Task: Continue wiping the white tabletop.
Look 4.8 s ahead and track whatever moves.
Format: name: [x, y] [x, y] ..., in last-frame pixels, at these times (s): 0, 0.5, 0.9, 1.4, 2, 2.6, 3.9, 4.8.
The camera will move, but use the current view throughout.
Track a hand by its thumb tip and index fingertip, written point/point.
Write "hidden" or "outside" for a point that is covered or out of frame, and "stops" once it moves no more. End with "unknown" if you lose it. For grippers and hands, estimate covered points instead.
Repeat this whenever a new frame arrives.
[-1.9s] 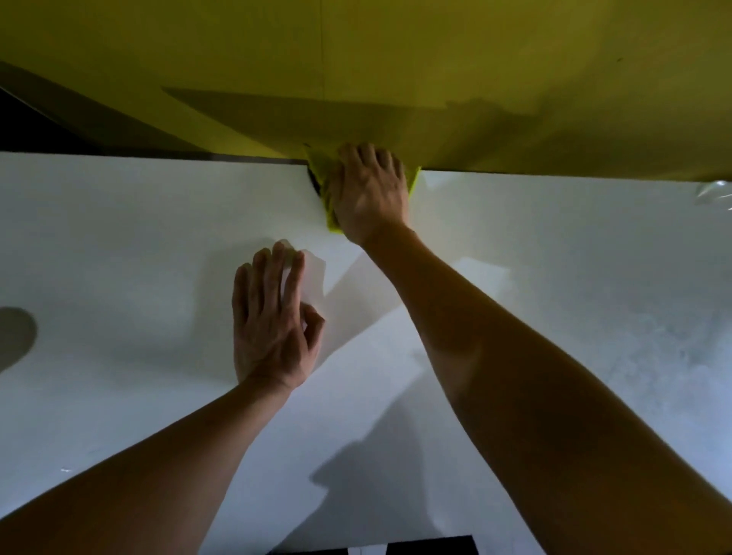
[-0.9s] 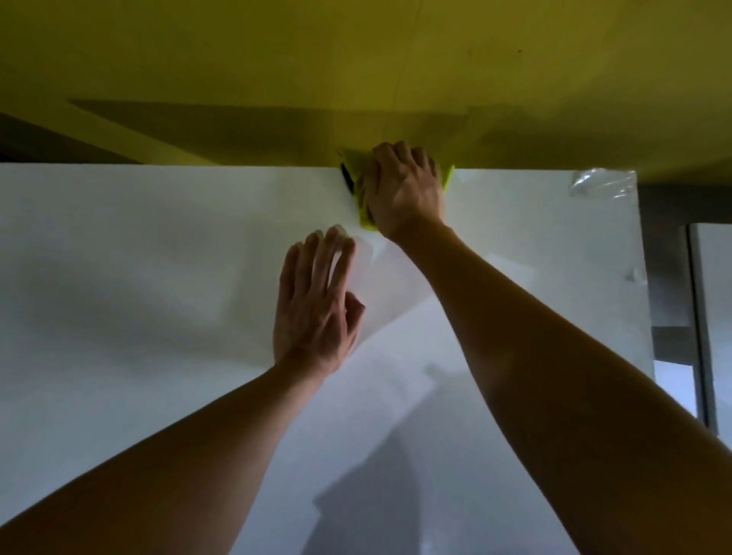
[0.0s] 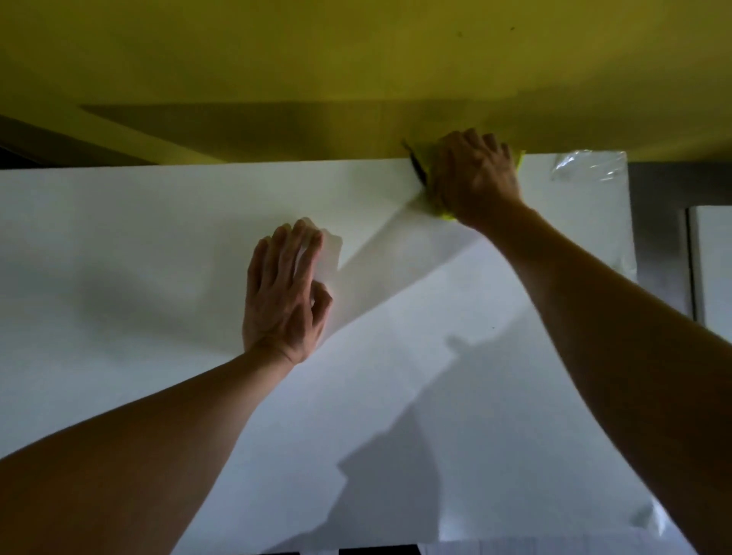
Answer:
yellow cleaning cloth with black trim: [461, 174] [380, 178] [492, 171] [413, 178] [568, 170] [613, 167] [678, 345] outside
left hand: [314, 281]/[310, 227] [313, 282]/[309, 228] [316, 281]/[310, 228] [324, 276]/[311, 234] [483, 288]/[494, 237] [481, 288]/[495, 236] [495, 296]/[504, 242] [730, 420]/[706, 370]
right hand: [445, 153]/[448, 157] [348, 155]/[363, 153] [480, 147]/[484, 154] [390, 156]/[400, 153] [537, 145]/[545, 151] [614, 136]/[602, 150] outside/[696, 327] outside

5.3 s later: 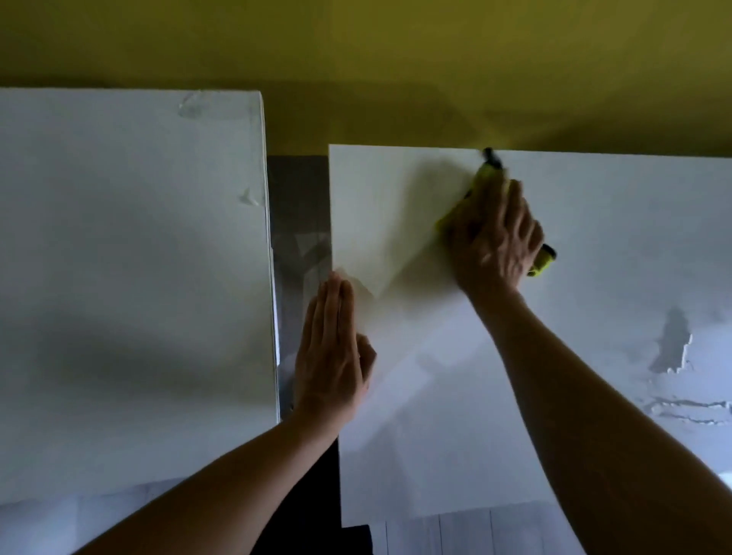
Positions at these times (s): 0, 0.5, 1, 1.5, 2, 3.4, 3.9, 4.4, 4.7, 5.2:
yellow cleaning cloth with black trim: [494, 220] [367, 175] [524, 189] [392, 217] [539, 239] [402, 350] [511, 365] [507, 421] [489, 448] [561, 477]
left hand: [357, 332]/[339, 285] [378, 336]/[343, 287] [373, 334]/[338, 283] [373, 331]/[341, 283] [356, 337]/[336, 298] [378, 452]/[351, 406] [373, 454]/[349, 409] [348, 526]/[330, 472] [349, 522]/[332, 472] [394, 540]/[403, 482]
right hand: [469, 211]/[507, 180] [336, 173]/[351, 137] [497, 181]/[527, 148] [360, 234]/[371, 189] [514, 237]/[535, 205] [384, 369]/[386, 321] [481, 368]/[500, 331] [478, 425]/[499, 383] [454, 456]/[475, 409] [532, 475]/[554, 438]

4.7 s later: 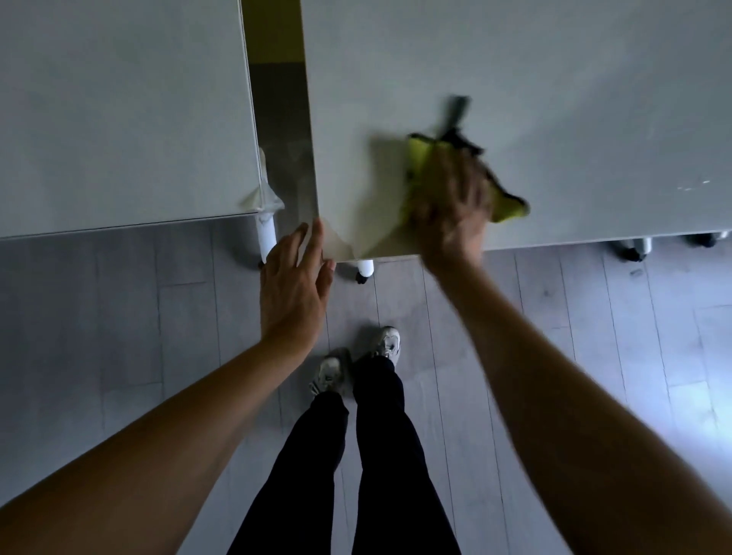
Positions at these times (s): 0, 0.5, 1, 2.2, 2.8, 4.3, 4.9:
yellow cleaning cloth with black trim: [457, 185] [527, 216] [441, 193] [572, 157] [553, 130] [665, 89] [684, 52]
left hand: [329, 256]/[313, 221] [370, 257]/[377, 214] [396, 246]/[390, 225] [483, 191]/[467, 152] [485, 187]/[468, 147] [486, 122]/[473, 80] [483, 122]/[471, 76]
right hand: [424, 192]/[444, 155] [500, 215]/[521, 184] [410, 212]/[424, 171] [547, 165]/[556, 131] [524, 138]/[535, 100] [633, 84]/[661, 55] [665, 31]/[684, 15]

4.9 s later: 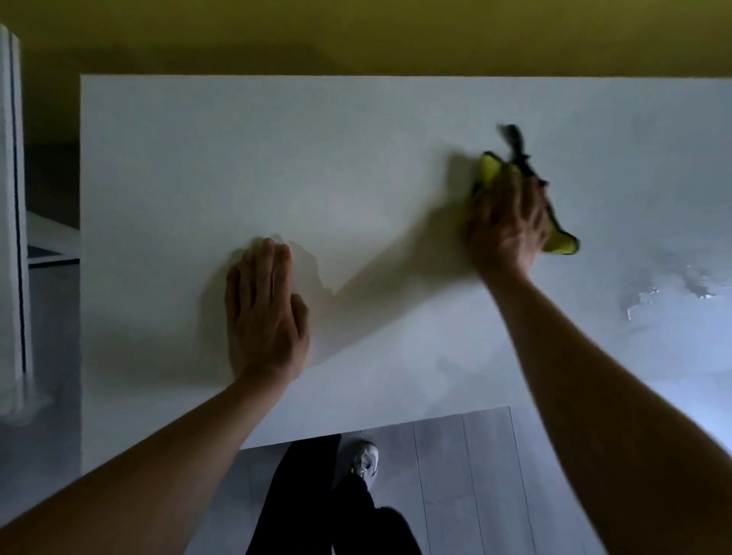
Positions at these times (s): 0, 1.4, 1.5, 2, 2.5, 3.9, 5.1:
yellow cleaning cloth with black trim: [515, 208] [344, 135] [338, 134] [485, 101] [292, 85] [401, 116] [429, 351]
left hand: [289, 295]/[273, 246] [291, 206]/[269, 163] [289, 207]/[269, 163] [290, 209]/[270, 160] [289, 206]/[269, 162] [291, 207]/[272, 161] [295, 212]/[282, 170]
right hand: [490, 190]/[514, 169] [313, 147]/[321, 110] [310, 148]/[315, 108] [458, 87]/[484, 65] [267, 97]/[272, 73] [371, 128]/[386, 92] [402, 359]/[419, 322]

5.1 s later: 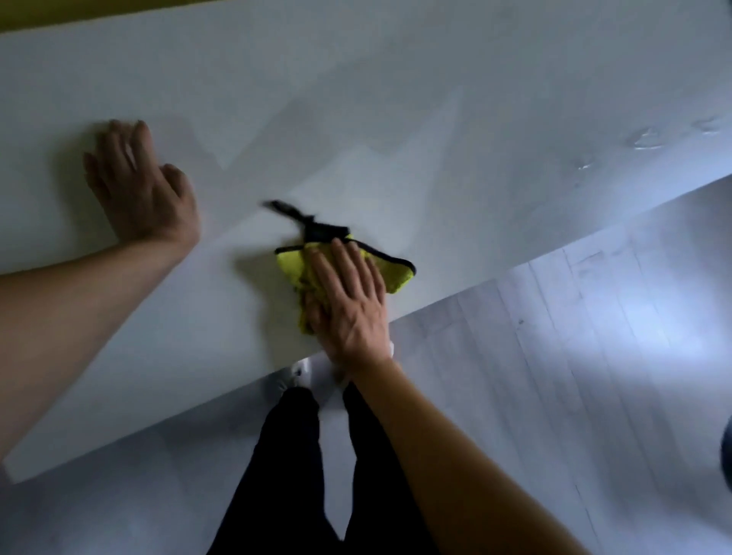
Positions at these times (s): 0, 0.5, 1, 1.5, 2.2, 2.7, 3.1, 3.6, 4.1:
yellow cleaning cloth with black trim: [337, 275] [420, 247] [582, 198] [433, 225] [444, 176] [552, 127] [399, 148] [523, 94] [380, 101]
left hand: [162, 169]/[133, 126] [332, 235]/[328, 199] [385, 237]/[373, 196] [369, 235]/[346, 199] [366, 232]/[344, 196] [371, 233]/[346, 194] [367, 230]/[341, 196] [363, 207]/[343, 183] [330, 146]/[311, 111]
right hand: [312, 288]/[321, 250] [392, 258]/[407, 217] [556, 199]/[574, 170] [413, 253]/[406, 211] [417, 191]/[422, 149] [528, 123]/[547, 95] [375, 171]/[375, 128] [500, 88]/[519, 60] [358, 119]/[358, 78]

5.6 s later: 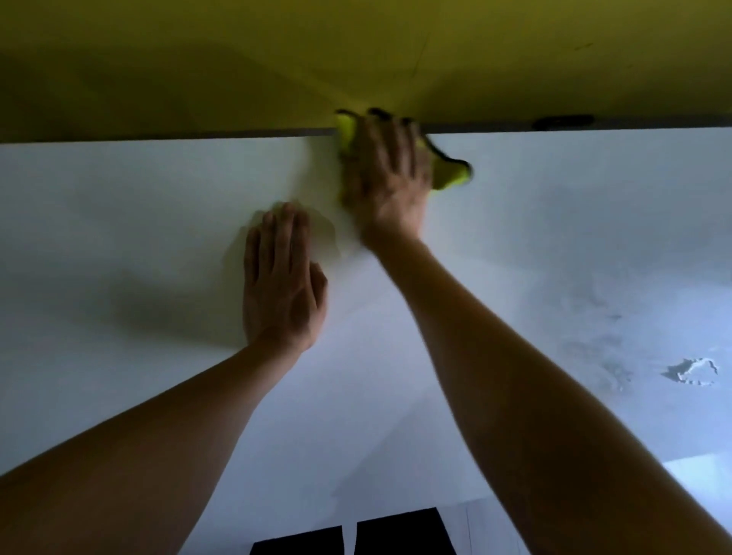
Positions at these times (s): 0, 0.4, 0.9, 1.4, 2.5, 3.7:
yellow cleaning cloth with black trim: [392, 157] [446, 143] [418, 184] [519, 270] [719, 409] [577, 387]
left hand: [309, 262]/[292, 210] [311, 261]/[293, 209] [310, 263]/[294, 210] [309, 264]/[296, 216] [511, 398]/[517, 353] [494, 392]/[487, 347]
right hand: [359, 161]/[378, 126] [415, 133]/[433, 123] [383, 193]/[401, 159] [487, 271]/[509, 234] [697, 399]/[730, 376] [546, 405]/[561, 362]

